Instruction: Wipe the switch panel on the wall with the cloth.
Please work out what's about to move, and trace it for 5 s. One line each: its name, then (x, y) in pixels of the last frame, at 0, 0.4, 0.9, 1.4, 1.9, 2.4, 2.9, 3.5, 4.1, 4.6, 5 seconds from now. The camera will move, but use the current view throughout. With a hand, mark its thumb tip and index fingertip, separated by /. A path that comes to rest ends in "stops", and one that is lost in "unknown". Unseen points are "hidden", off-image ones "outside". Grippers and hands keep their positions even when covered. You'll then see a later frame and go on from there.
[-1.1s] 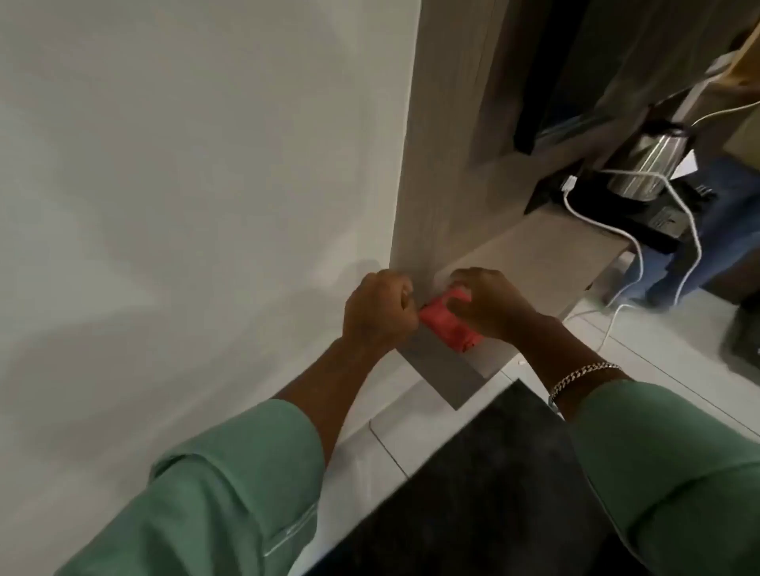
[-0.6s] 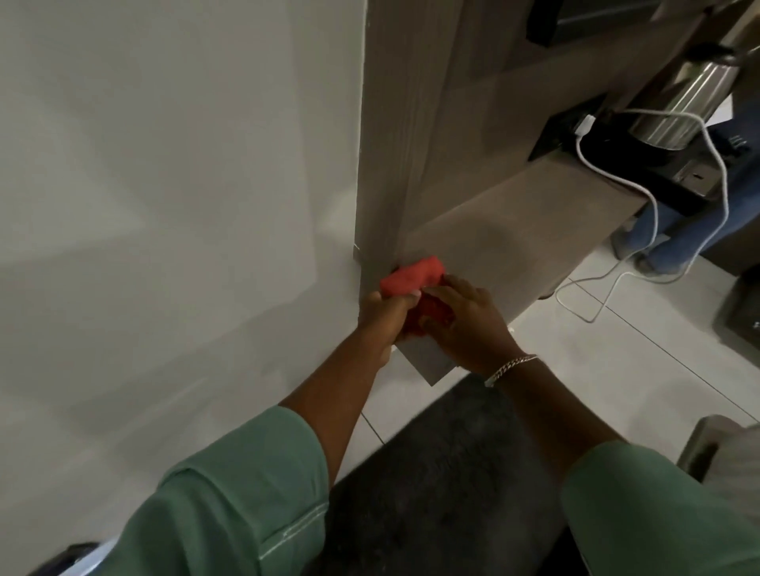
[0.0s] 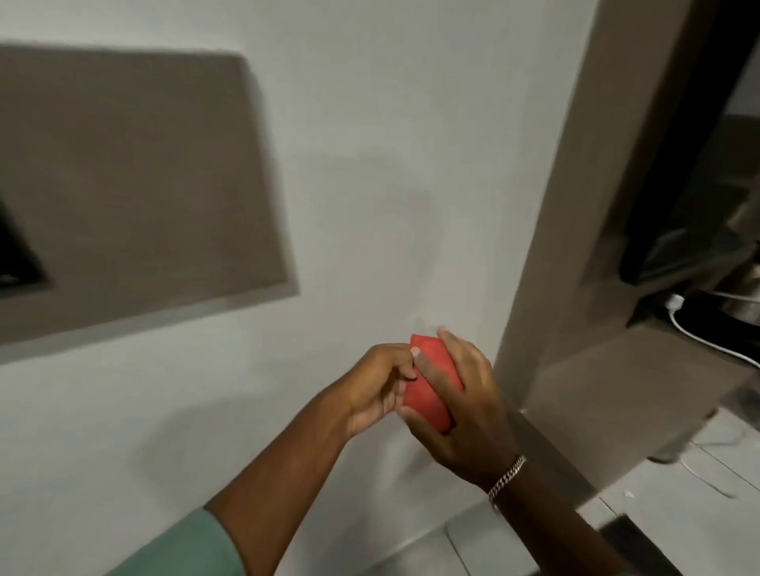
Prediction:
red folded cloth: (432, 380) (61, 287) outside outside outside outside outside (16, 289) outside outside outside
left hand: (408, 378)/(431, 370) outside outside outside outside outside outside outside outside outside outside
right hand: (397, 400)/(406, 347) (30, 318)/(13, 223) outside outside outside outside outside outside/(22, 224) outside outside outside

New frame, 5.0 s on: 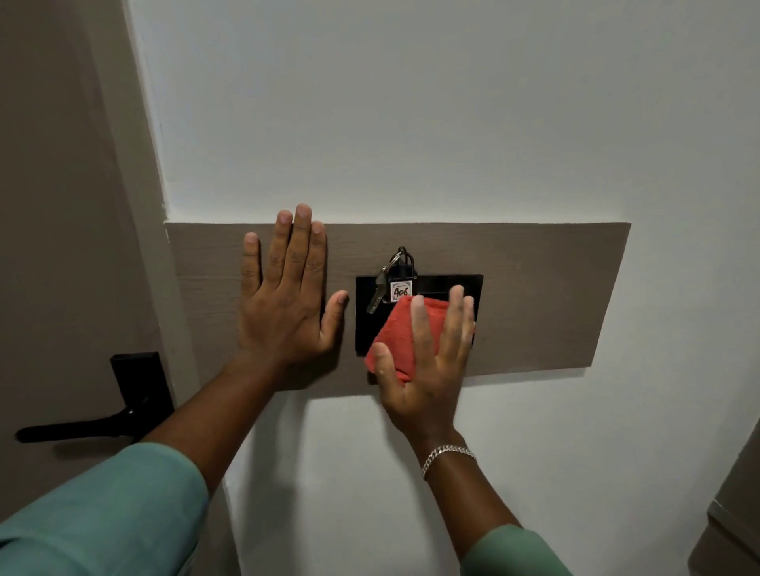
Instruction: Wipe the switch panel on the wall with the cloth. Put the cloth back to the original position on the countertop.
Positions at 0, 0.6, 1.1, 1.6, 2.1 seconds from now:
red folded cloth: (410, 336) (436, 313) (483, 305) (656, 384) outside
left hand: (340, 284)/(310, 218) (339, 284)/(306, 217) (487, 298)/(472, 250) (648, 361)/(655, 337) outside
right hand: (381, 335)/(420, 290) (411, 329)/(423, 270) (460, 315)/(500, 260) (670, 386)/(662, 372) outside

